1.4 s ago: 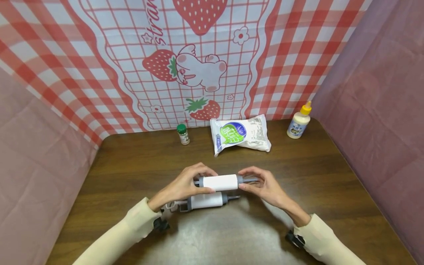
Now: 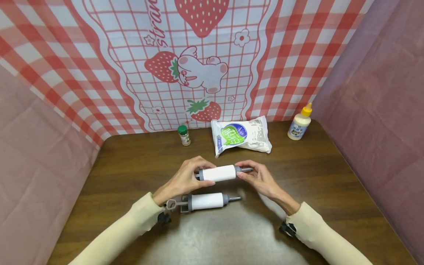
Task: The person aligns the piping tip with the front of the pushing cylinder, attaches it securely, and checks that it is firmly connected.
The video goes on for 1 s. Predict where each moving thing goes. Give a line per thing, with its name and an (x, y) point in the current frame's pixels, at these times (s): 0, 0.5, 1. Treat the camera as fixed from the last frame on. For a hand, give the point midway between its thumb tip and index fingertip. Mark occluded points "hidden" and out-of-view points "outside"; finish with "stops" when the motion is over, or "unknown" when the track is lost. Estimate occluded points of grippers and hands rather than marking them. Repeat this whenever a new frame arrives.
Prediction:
white piping cylinder with gray tip: (219, 174) (210, 170) (205, 169)
left hand: (215, 176) (205, 172) (200, 170)
right hand: (237, 170) (226, 166) (220, 166)

